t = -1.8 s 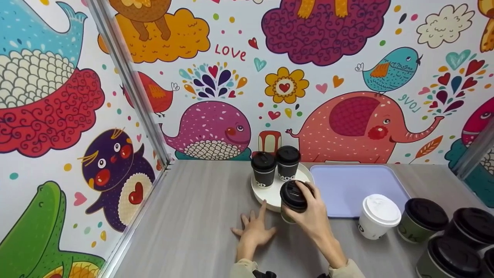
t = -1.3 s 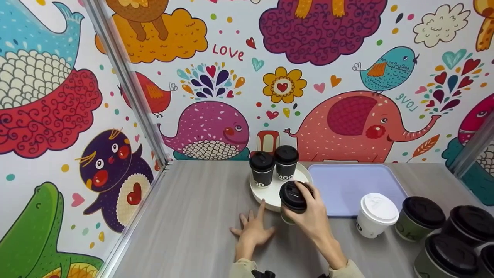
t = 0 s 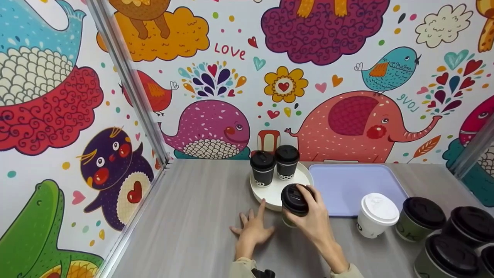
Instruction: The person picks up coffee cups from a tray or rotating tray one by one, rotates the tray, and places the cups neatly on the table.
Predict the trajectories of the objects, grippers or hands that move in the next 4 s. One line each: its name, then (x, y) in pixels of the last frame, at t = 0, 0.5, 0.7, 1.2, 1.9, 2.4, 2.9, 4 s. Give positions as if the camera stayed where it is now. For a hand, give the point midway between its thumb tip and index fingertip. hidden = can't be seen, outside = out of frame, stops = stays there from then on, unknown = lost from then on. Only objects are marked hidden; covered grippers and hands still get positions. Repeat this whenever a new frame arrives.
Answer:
green coffee cup with black lid: (294, 205) (295, 206) (295, 207) (296, 207) (298, 209) (300, 211) (302, 212) (304, 216)
right hand: (291, 201) (292, 201) (292, 202) (293, 203) (295, 205) (297, 206) (297, 208) (301, 211)

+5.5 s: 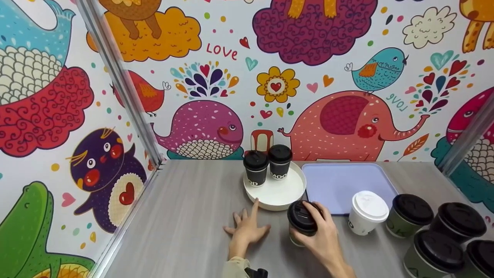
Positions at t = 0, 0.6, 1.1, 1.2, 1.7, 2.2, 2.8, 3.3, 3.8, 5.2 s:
green coffee cup with black lid: (302, 222) (305, 226) (308, 228) (309, 228) (312, 229) (317, 229) (321, 230) (325, 232) (329, 233) (338, 230)
right hand: (298, 219) (300, 223) (303, 224) (304, 224) (308, 225) (312, 224) (317, 226) (322, 227) (328, 231) (335, 225)

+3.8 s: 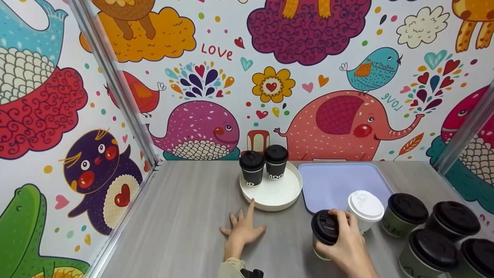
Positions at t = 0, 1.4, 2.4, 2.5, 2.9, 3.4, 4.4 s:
green coffee cup with black lid: (325, 233) (334, 231) (342, 233) (344, 235) (354, 239) (367, 245) (372, 247)
right hand: (323, 231) (331, 225) (335, 232) (336, 233) (345, 235) (362, 239) (369, 244)

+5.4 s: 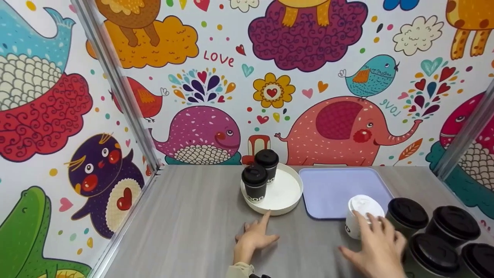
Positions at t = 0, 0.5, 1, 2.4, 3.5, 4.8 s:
black coffee cup with black lid: (255, 184) (259, 188) (257, 187) (261, 186) (270, 187) (276, 193)
right hand: (343, 234) (278, 204) (258, 185) (258, 182) (266, 183) (272, 188)

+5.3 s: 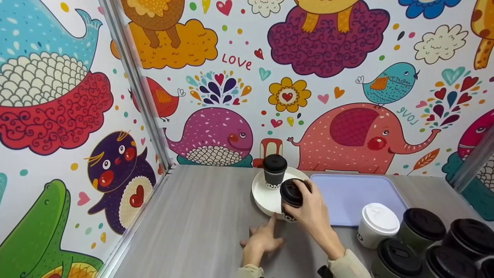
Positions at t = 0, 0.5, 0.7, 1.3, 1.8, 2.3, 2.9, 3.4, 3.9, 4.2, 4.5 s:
black coffee cup with black lid: (293, 200) (298, 205) (301, 208) (313, 215) (326, 219) (332, 221) (335, 223) stops
black coffee cup with black lid: (274, 171) (274, 171) (274, 171) (274, 171) (274, 171) (274, 171) (274, 171) (270, 177) (269, 178) stops
left hand: (281, 230) (281, 230) (281, 230) (281, 231) (281, 231) (281, 230) (281, 228) (297, 232) (282, 224) (287, 227) (291, 227)
right hand: (289, 196) (296, 201) (298, 203) (310, 210) (324, 214) (329, 216) (331, 220) (334, 222) stops

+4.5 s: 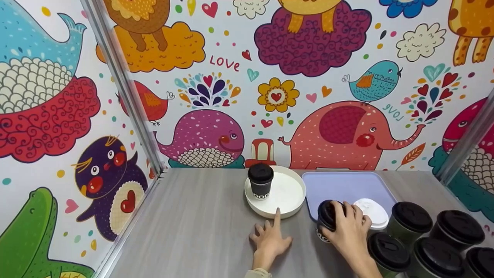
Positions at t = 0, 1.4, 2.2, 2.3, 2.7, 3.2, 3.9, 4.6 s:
left hand: (284, 226) (275, 223) stops
right hand: (326, 219) (322, 217) (268, 192) (263, 187) (256, 181) (255, 180) (258, 181) (262, 182)

